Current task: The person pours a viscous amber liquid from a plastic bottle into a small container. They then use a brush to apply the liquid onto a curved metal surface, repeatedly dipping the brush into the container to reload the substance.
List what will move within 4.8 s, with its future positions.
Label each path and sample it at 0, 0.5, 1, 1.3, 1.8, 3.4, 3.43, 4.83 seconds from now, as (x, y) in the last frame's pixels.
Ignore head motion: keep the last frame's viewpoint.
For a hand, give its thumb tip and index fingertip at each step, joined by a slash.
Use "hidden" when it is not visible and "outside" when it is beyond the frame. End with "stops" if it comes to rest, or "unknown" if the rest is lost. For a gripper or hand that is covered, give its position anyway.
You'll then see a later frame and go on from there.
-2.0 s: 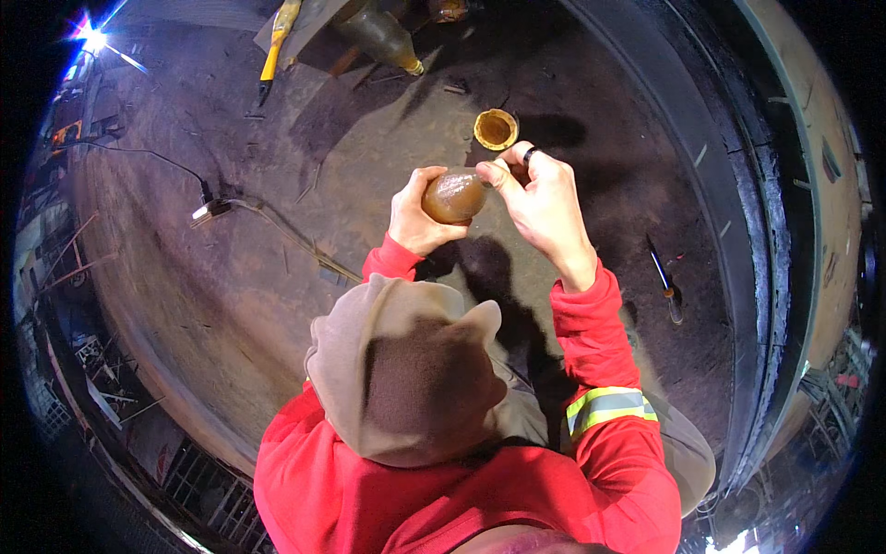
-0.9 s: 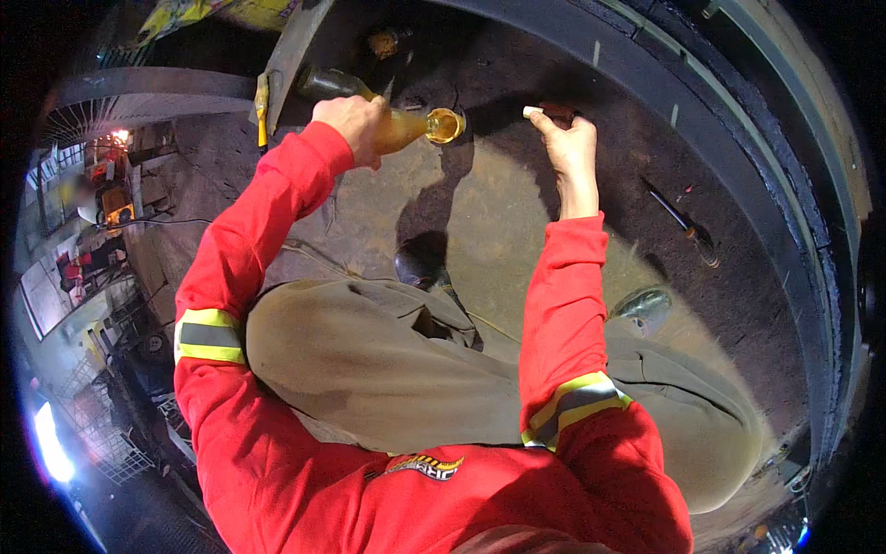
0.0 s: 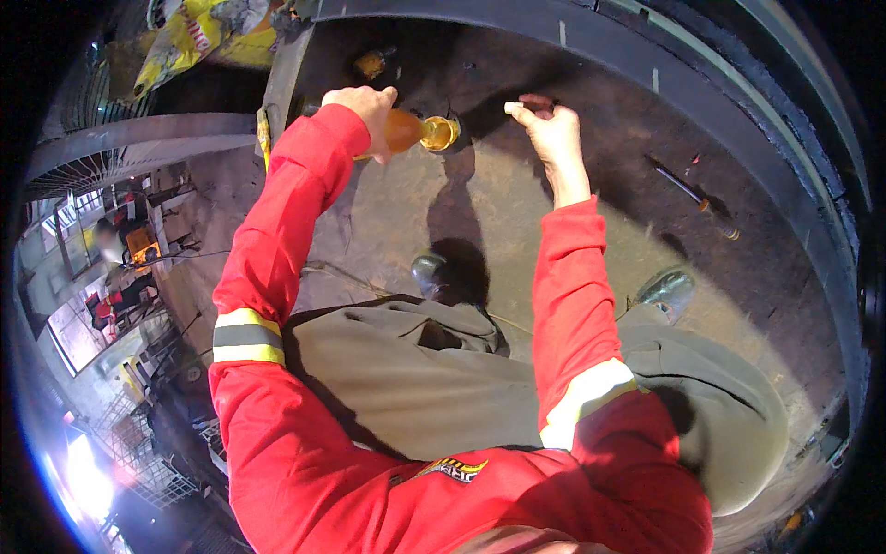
small white bottle cap: (512, 108) (510, 107) (507, 107) (504, 108) (500, 111) (494, 115) stops
right hand: (508, 106)/(520, 103) (505, 105)/(517, 103) (506, 106)/(515, 106) (500, 107)/(511, 105) (496, 109)/(508, 109) (491, 114)/(502, 112) stops

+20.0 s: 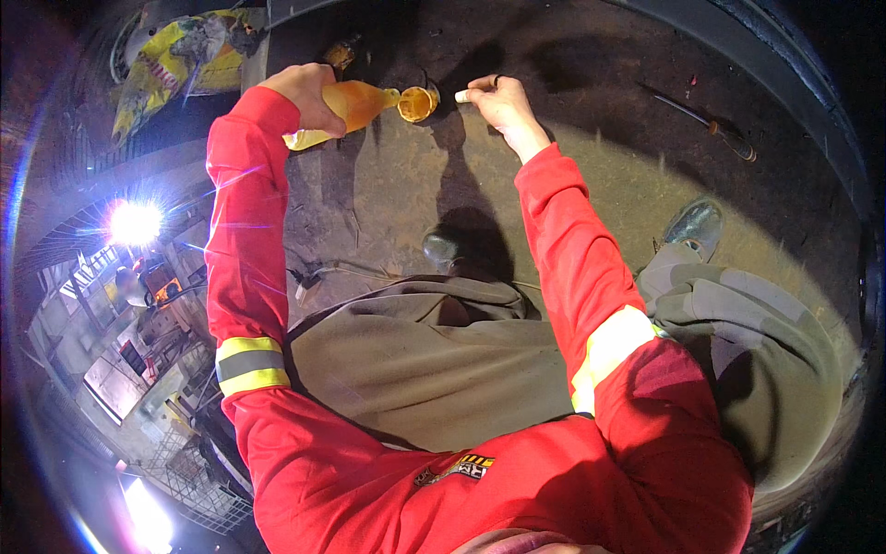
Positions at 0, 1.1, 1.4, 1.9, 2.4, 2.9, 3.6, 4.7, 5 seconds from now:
plastic bottle of amber liquid: (338, 107) (340, 107) (339, 108) (338, 107) (337, 109) (337, 110) (338, 110) (341, 118) (348, 129)
left hand: (333, 132)/(328, 87) (336, 131)/(330, 86) (334, 131)/(328, 88) (334, 131)/(328, 86) (332, 133)/(327, 88) (333, 134)/(328, 87) (333, 134)/(327, 89) (335, 139)/(327, 96) (340, 153)/(331, 111)

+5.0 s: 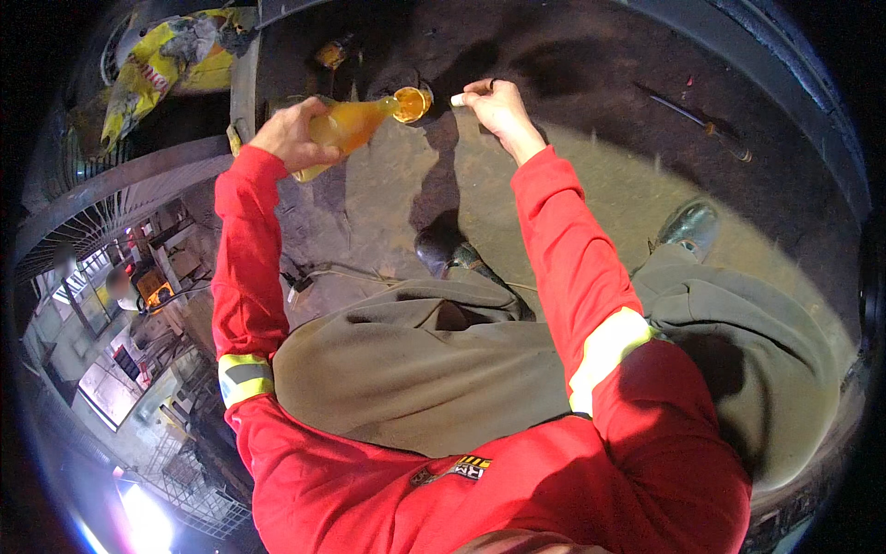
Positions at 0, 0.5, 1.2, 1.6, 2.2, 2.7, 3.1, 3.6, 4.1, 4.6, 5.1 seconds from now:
plastic bottle of amber liquid: (342, 129) (381, 160) (383, 159) (334, 160) (407, 157) (393, 154) (307, 148) (325, 146) (345, 152) (354, 152) (355, 157)
small white bottle cap: (458, 100) (473, 93) (475, 94) (479, 94) (482, 97) (484, 97) (458, 77) (285, 111) (288, 125) (297, 122) (298, 132)
left hand: (333, 154)/(324, 111) (389, 188)/(362, 159) (408, 182)/(363, 161) (372, 183)/(310, 162) (429, 179)/(388, 160) (416, 172)/(376, 163) (347, 155)/(290, 159) (363, 160)/(303, 151) (374, 162)/(319, 154) (383, 166)/(329, 153) (385, 170)/(332, 157)
right hand: (457, 99)/(466, 93) (468, 92)/(480, 89) (476, 92)/(481, 89) (484, 92)/(486, 88) (487, 95)/(489, 91) (485, 93)/(490, 87) (461, 75)/(465, 69) (285, 108)/(289, 91) (292, 121)/(287, 106) (299, 122)/(289, 108) (308, 135)/(296, 119)

